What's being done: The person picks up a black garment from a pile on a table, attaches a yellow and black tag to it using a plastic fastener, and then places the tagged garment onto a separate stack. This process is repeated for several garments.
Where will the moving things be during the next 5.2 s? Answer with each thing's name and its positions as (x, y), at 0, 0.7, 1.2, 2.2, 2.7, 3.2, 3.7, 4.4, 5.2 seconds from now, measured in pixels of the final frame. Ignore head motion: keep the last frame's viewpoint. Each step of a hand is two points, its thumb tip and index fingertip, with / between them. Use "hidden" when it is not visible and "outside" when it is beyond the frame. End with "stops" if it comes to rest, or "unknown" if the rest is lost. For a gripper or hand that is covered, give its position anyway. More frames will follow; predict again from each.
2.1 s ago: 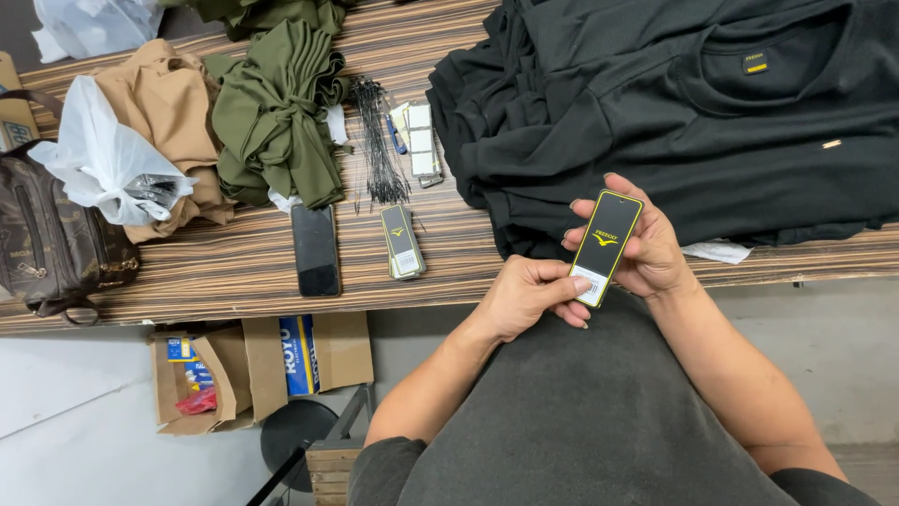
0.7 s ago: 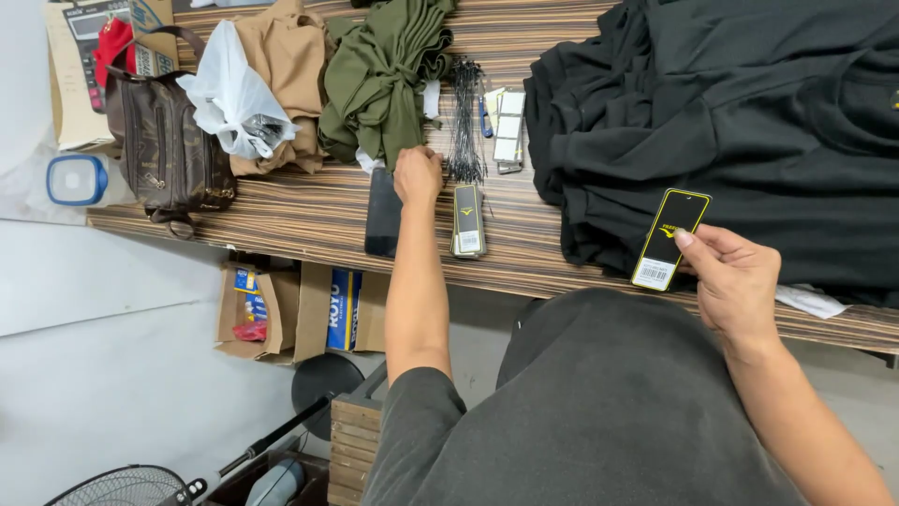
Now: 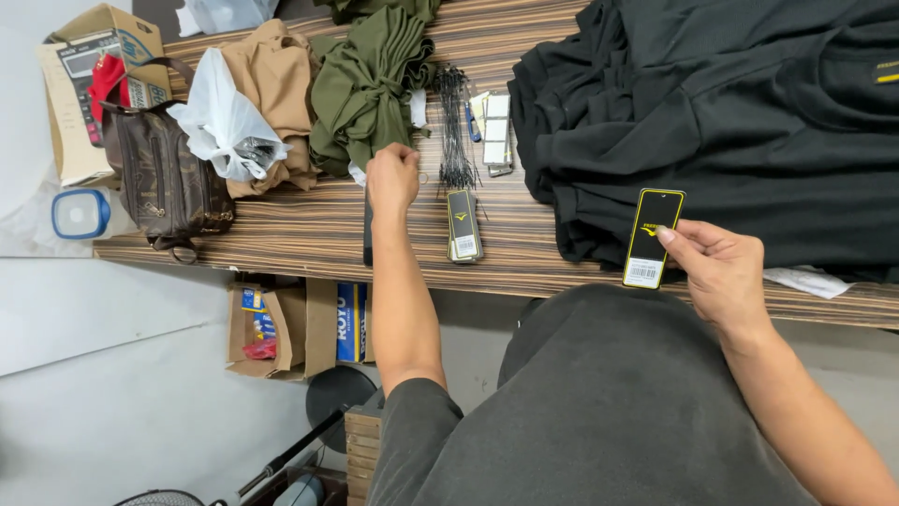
black and yellow hang tag: (653, 239) (653, 237) (651, 239) (661, 258) (698, 266) (779, 289) (804, 200) (837, 200) (850, 196)
thin black plastic fastener: (419, 152) (435, 156) (438, 146) (680, 219) (712, 224) (800, 233) (831, 139) (842, 130) (851, 122)
left hand: (413, 154)/(413, 162) (439, 157)/(439, 159) (436, 139)/(434, 138) (673, 225)/(669, 226) (709, 237)/(705, 232) (804, 258)/(809, 248) (822, 139)/(813, 128) (835, 125)/(823, 125) (834, 118)/(827, 121)
right hand: (663, 232)/(666, 226) (664, 230)/(662, 224) (662, 230)/(659, 227) (666, 257)/(657, 245) (712, 236)/(699, 218) (802, 226)/(796, 217) (846, 146)/(850, 140) (848, 143)/(862, 122) (883, 116)/(886, 111)

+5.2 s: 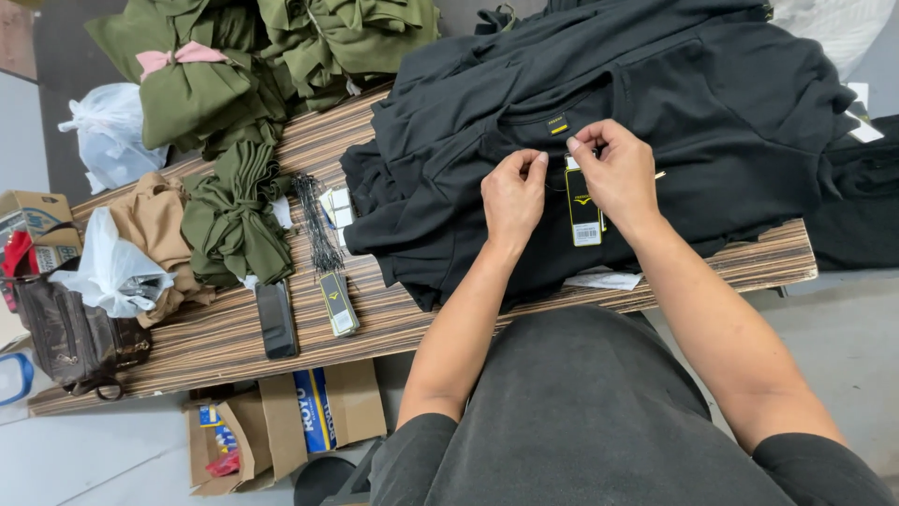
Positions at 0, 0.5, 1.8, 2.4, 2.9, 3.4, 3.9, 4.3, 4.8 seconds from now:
black and yellow hang tag: (583, 207) (562, 208) (570, 199) (573, 203) (573, 205) (565, 207) (562, 207) (568, 211) (571, 212)
left hand: (540, 156)/(543, 157) (545, 156)/(546, 152) (531, 149)/(536, 153) (541, 153)/(546, 160) (545, 155)/(541, 159) (536, 137)/(537, 131) (535, 132)/(530, 131) (556, 155)/(550, 156) (550, 163)/(547, 166)
right hand: (575, 146)/(577, 142) (565, 146)/(573, 141) (563, 115)/(569, 118) (565, 113)/(569, 121) (565, 114)/(571, 122) (564, 124)/(572, 131) stops

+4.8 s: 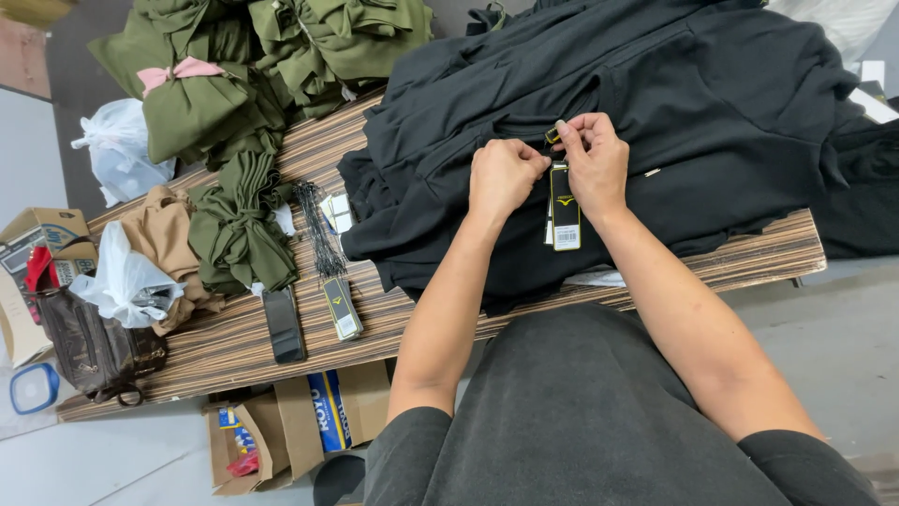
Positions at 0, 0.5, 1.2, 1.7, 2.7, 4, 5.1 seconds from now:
thin black plastic fastener: (552, 157) hidden hidden hidden hidden (557, 150) (571, 138)
left hand: (542, 160)/(539, 162) (531, 160)/(530, 164) (525, 159)/(524, 162) (526, 157)/(527, 158) (536, 157)/(535, 154) (556, 161)/(543, 149) (571, 127)/(580, 130)
right hand: (559, 121)/(566, 129) (560, 123)/(567, 131) (561, 126)/(569, 130) (561, 128)/(569, 132) (561, 130)/(569, 135) (561, 142)/(570, 141) (561, 143)/(571, 146)

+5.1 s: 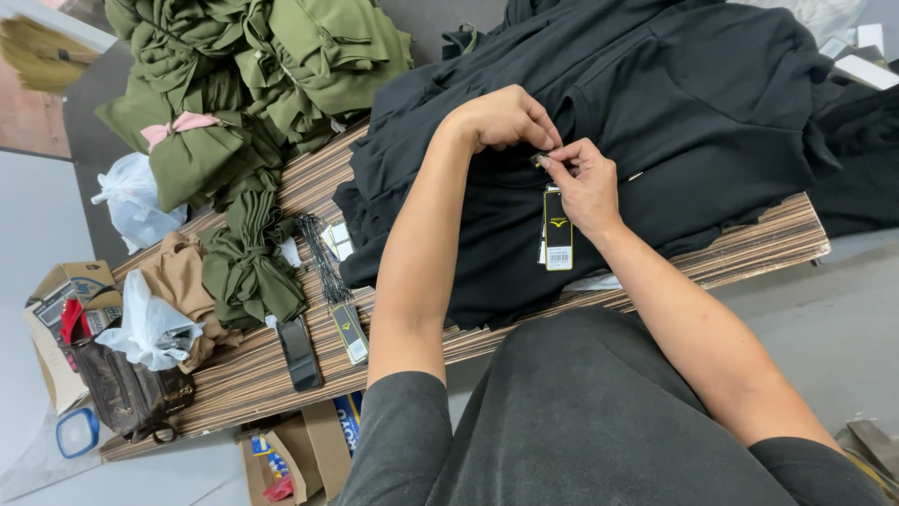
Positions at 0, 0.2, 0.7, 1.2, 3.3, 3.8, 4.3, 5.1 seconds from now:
black and yellow hang tag: (558, 229) (558, 228) (560, 232) (559, 232) hidden hidden hidden outside
black T-shirt: (610, 183) (609, 185) (609, 186) (606, 186) (860, 415) outside outside outside
left hand: (547, 145)/(556, 147) (548, 145)/(548, 145) (552, 149)/(548, 144) (548, 154)/(548, 151) (595, 442)/(565, 386) outside outside (823, 258)/(810, 245)

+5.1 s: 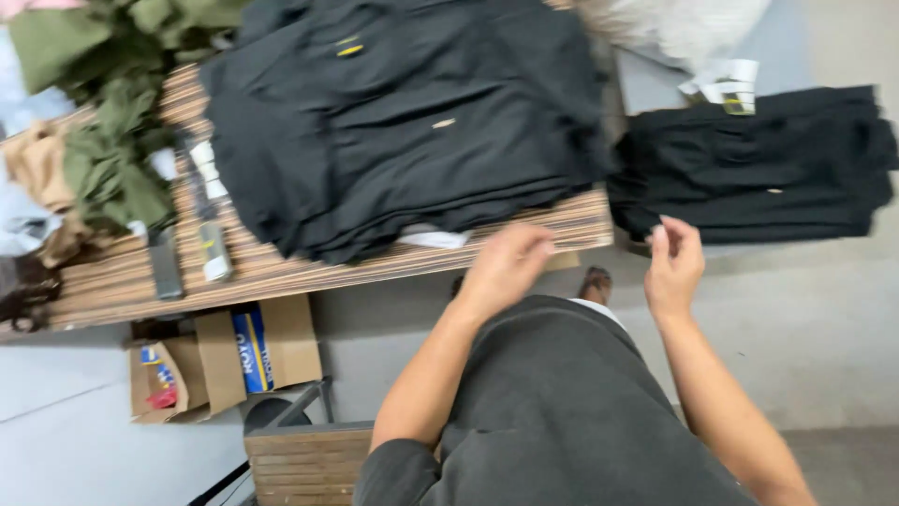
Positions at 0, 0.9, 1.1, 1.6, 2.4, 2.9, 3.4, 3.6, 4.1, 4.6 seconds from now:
black T-shirt: (400, 119) (458, 141) (465, 140) (437, 143) (478, 145) (488, 146) stops
black and yellow hang tag: (214, 252) (214, 252) (214, 252) (214, 252) (214, 252) (214, 252) (214, 252) (214, 252) (210, 251) (195, 252)
left hand: (550, 248)/(553, 237) (279, 264)/(275, 262) (291, 232)/(271, 210) (214, 241)/(222, 241) (191, 217)/(201, 210) (185, 174)/(185, 168) (177, 167)/(183, 167) (128, 172)/(137, 170) (200, 244)/(200, 257) (174, 245)/(190, 251)
right hand: (662, 230)/(665, 221) (607, 170)/(607, 180) (582, 174)/(588, 169) (461, 142)/(450, 134) (346, 121)/(347, 108) (350, 169)/(352, 168) (363, 170)/(362, 168) (357, 168)/(362, 169) (362, 168)/(364, 168) (327, 173)/(327, 164)

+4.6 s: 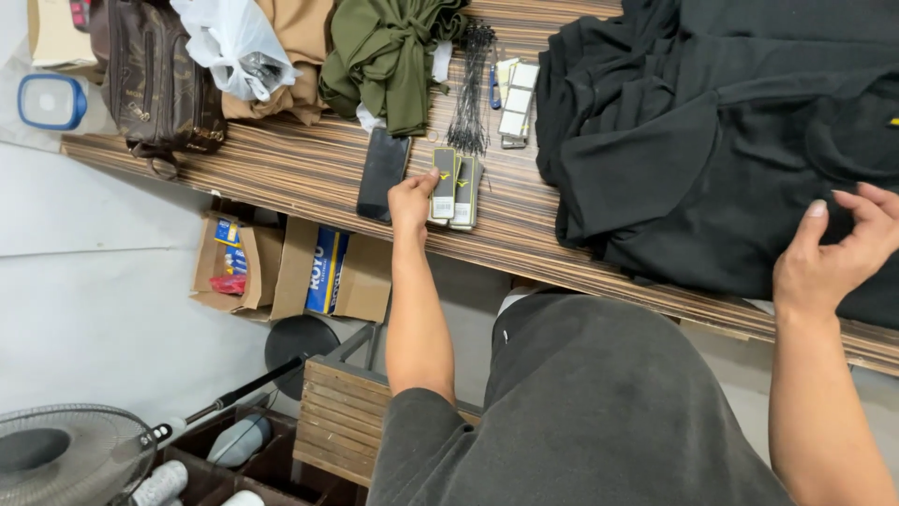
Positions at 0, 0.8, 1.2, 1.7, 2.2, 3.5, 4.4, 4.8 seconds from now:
black and yellow hang tag: (444, 184) (426, 178) (408, 189) (417, 201) (453, 184) (729, 243) (849, 285) (891, 301)
white paper tag: (517, 98) (517, 98) (509, 96) (508, 100) (515, 77) hidden hidden hidden
thin black plastic fastener: hidden hidden hidden hidden hidden (726, 196) outside outside
left hand: (437, 170)/(438, 180) (416, 166)/(425, 172) (396, 178)/(399, 203) (404, 191)/(417, 200) (441, 175)/(441, 164) (709, 194)/(736, 182) (888, 252)/outside outside
right hand: (824, 207)/(842, 200) (521, 96)/(501, 89) (523, 130)/(497, 122) (489, 99)/(484, 96) (503, 38)/(508, 28) (764, 216)/(770, 208) (856, 251)/(857, 239) (897, 268)/(896, 253)

